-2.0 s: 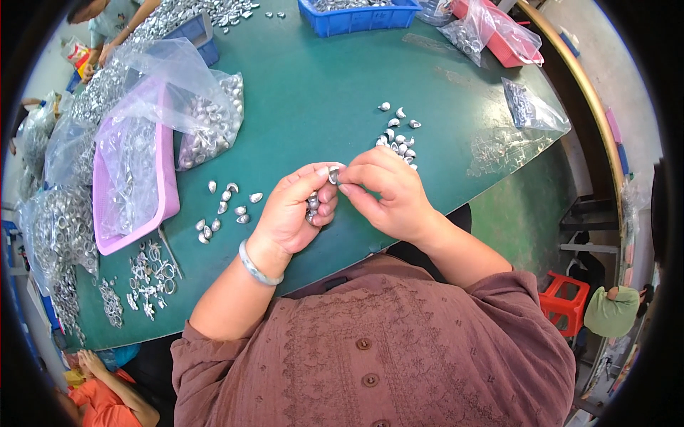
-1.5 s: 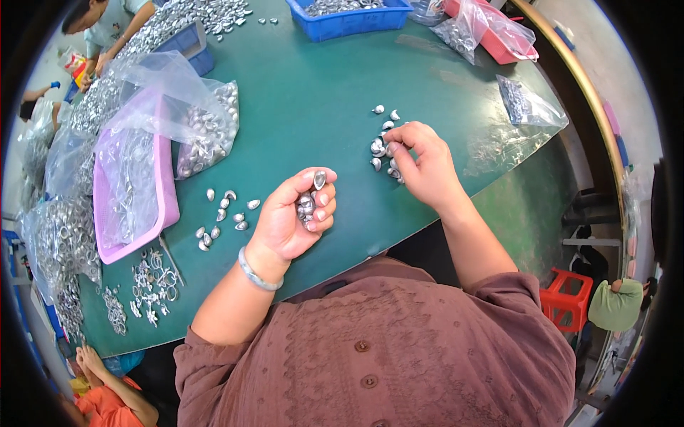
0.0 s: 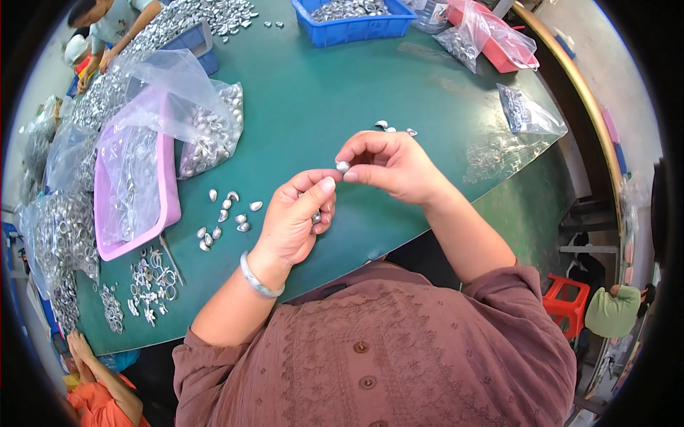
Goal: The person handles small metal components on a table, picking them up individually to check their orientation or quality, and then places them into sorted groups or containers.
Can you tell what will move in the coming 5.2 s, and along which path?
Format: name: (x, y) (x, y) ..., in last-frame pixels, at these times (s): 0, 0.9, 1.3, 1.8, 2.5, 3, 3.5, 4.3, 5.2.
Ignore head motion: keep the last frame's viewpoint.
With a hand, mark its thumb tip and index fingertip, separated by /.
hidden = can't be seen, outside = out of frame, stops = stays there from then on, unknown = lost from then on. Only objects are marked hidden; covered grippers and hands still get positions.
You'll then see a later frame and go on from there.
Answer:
handful of silver teardrop pieces: (316, 216) (310, 212) (314, 216) (310, 200) hidden hidden hidden hidden hidden
silver teardrop metal piece: (342, 167) (327, 176) (332, 182) (317, 181) hidden hidden hidden hidden hidden
silver teardrop metal piece: (382, 124) (382, 124) (382, 124) (382, 124) (382, 124) (374, 124) (354, 179) (348, 193) (348, 191)
left hand: (327, 179)/(338, 178) (315, 172)/(325, 184) (322, 180)/(336, 179) (306, 165)/(326, 172) (136, 89)/(136, 91) (149, 81)/(150, 82) (348, 196)/(340, 167) (343, 206)/(333, 175) (331, 196)/(329, 162)
right hand: (350, 174)/(344, 163) (341, 185)/(337, 175) (357, 182)/(351, 178) (393, 144)/(389, 138) (411, 134)/(407, 129) (379, 127)/(381, 121) (360, 181)/(358, 172) (358, 199)/(344, 168) (359, 188)/(347, 182)

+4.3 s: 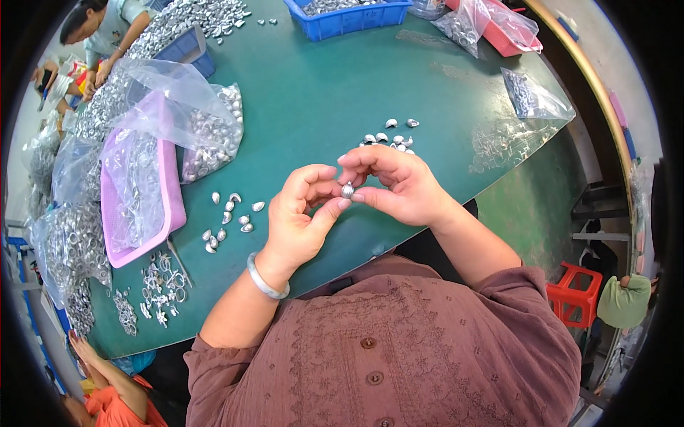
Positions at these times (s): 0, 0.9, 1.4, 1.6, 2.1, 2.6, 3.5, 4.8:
silver teardrop metal piece: (347, 190) (347, 188) (331, 184) (329, 182) (321, 191) (312, 199) hidden hidden
silver teardrop metal piece: (391, 123) (391, 123) (391, 123) (391, 123) (353, 171) (347, 193) (344, 191) hidden
silver teardrop metal piece: (411, 123) (411, 123) (411, 123) (411, 123) (411, 123) (411, 123) (411, 123) (348, 197)
left hand: (345, 203)/(332, 172) (331, 193)/(327, 159) (321, 179)/(337, 165) (317, 177)/(337, 167) (320, 181)/(333, 176) (347, 202)/(341, 189) (323, 181)/(339, 195) (343, 197)/(335, 194)
right hand: (359, 195)/(342, 164) (359, 184)/(346, 178) (390, 126)/(386, 118) (397, 123)/(397, 116) (363, 176)/(359, 164) (358, 196)/(347, 177) (353, 191)/(344, 189) (357, 198)/(350, 189)

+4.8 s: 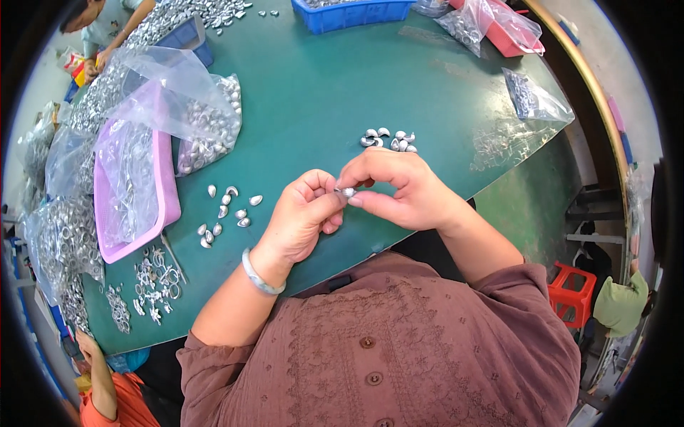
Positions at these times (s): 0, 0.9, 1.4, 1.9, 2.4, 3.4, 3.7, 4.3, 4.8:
silver teardrop metal piece: (348, 192) (345, 179) (337, 183) (335, 181) (333, 188) (318, 176) (329, 177) (325, 179) (316, 187)
left hand: (343, 192)/(334, 189) (318, 170)/(331, 178) (323, 171)/(328, 183) (321, 172)/(328, 182) (322, 174)/(330, 181) (313, 174)/(324, 172) (319, 174)/(330, 171) (315, 174)/(328, 172) (310, 173)/(324, 163)
right hand: (358, 193)/(351, 184) (350, 184)/(343, 174) (344, 189)/(337, 177) (345, 186)/(338, 175) (345, 197)/(339, 179) (336, 182)/(333, 170) (343, 184)/(341, 174) (341, 185)/(339, 177) (389, 126)/(385, 119)

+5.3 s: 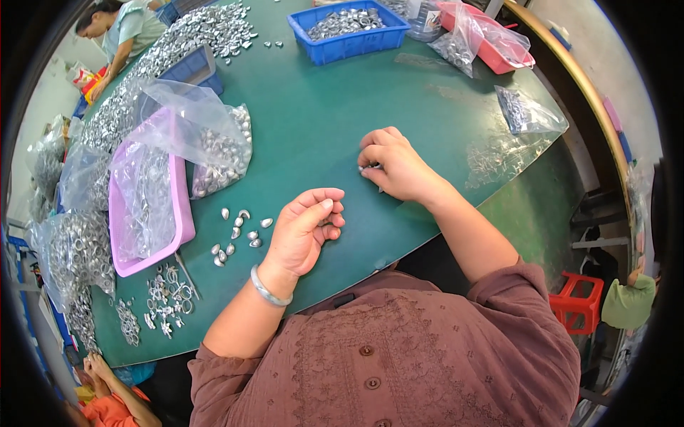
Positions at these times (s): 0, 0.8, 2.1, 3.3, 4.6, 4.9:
silver teardrop metal piece: (362, 169) (343, 202) (338, 201) (325, 206) hidden hidden
silver teardrop metal piece: hidden (373, 161) (373, 161) (371, 159) (339, 202) (330, 203)
right hand: (369, 173)/(364, 163) (351, 208)/(351, 196) (352, 204)/(351, 193) (379, 167)/(377, 155) (347, 205)/(348, 194) (354, 203)/(354, 188)

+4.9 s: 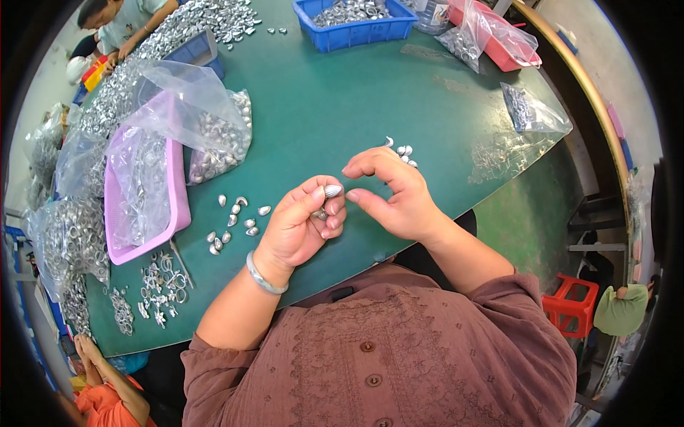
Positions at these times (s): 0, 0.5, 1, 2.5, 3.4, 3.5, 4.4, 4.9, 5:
silver teardrop metal piece: hidden (380, 154) (379, 155) (348, 190) (337, 190) (336, 190) (344, 200) (348, 198) (349, 197)
left hand: (321, 187)/(336, 188) (328, 196)/(340, 193) (332, 196)/(342, 190) (337, 192)/(342, 192) (324, 182)/(340, 194) (324, 182)/(339, 194) (334, 186)/(342, 205) (332, 182)/(342, 205) (330, 181)/(341, 205)
right hand: (356, 193)/(357, 177) (396, 155)/(392, 147) (385, 160)/(383, 149) (357, 198)/(346, 168) (357, 198)/(350, 164) (357, 198)/(352, 173) (355, 209)/(354, 203) (360, 203)/(354, 201) (361, 202)/(355, 201)

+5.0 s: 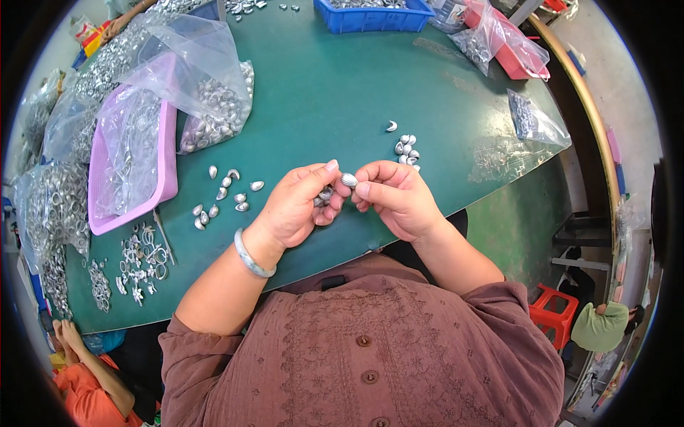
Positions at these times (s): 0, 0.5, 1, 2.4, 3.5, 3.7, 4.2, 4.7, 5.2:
silver teardrop metal piece: hidden hidden (391, 127) (348, 174) (344, 178) stops
left hand: (332, 160)/(340, 187) (341, 175)/(351, 182) (336, 172)/(350, 178) (339, 172)/(347, 172) (332, 166)/(342, 179) (332, 166)/(337, 182) (336, 168)/(337, 185) (333, 169)/(336, 189) (322, 169)/(344, 174)
right hand: (362, 185)/(356, 184) (396, 137)/(392, 129) (398, 130)/(392, 120) (360, 180)/(359, 175) (358, 181)/(357, 173) (358, 182)/(352, 175) (355, 184)/(350, 187) (355, 185)/(353, 192) (404, 129)/(400, 121)

